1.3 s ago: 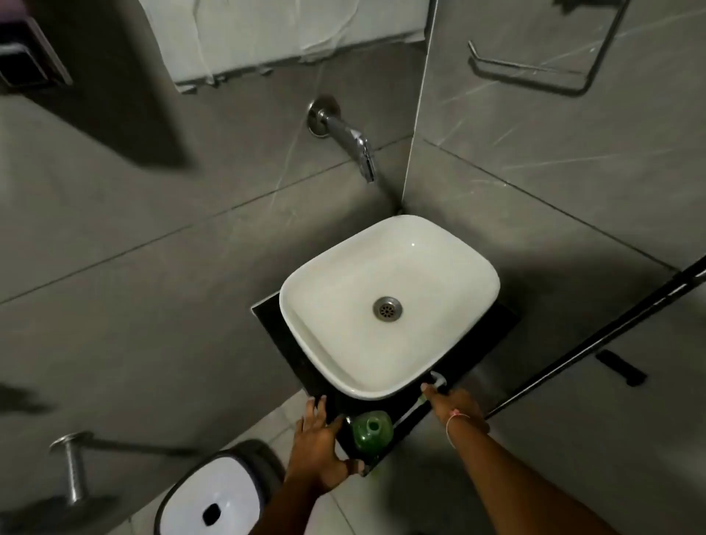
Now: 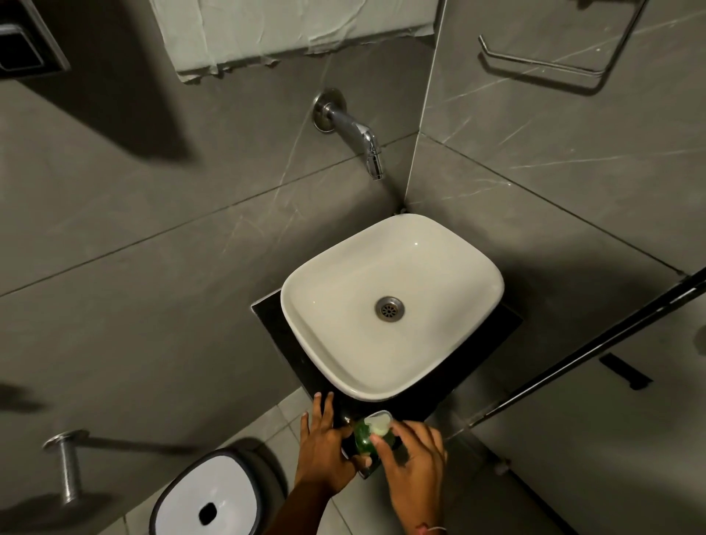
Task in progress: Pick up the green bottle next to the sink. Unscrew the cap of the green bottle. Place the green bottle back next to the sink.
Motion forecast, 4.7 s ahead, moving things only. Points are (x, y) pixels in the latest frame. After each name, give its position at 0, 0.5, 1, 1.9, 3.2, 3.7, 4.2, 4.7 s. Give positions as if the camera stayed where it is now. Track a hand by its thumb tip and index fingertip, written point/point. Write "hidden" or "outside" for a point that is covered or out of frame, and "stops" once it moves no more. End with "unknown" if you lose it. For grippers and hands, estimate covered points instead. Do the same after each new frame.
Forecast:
left hand: (369, 458)/(359, 427) (366, 458)/(357, 434) (362, 457)/(355, 440) (365, 459)/(355, 436) (363, 457)/(356, 437) (367, 457)/(358, 427) stops
right hand: (371, 443)/(384, 425) (352, 445)/(381, 437) (350, 441)/(383, 428) (364, 445)/(375, 418) (353, 442)/(384, 438) (387, 450)/(382, 399) (387, 435)/(362, 419) (373, 462)/(366, 410)

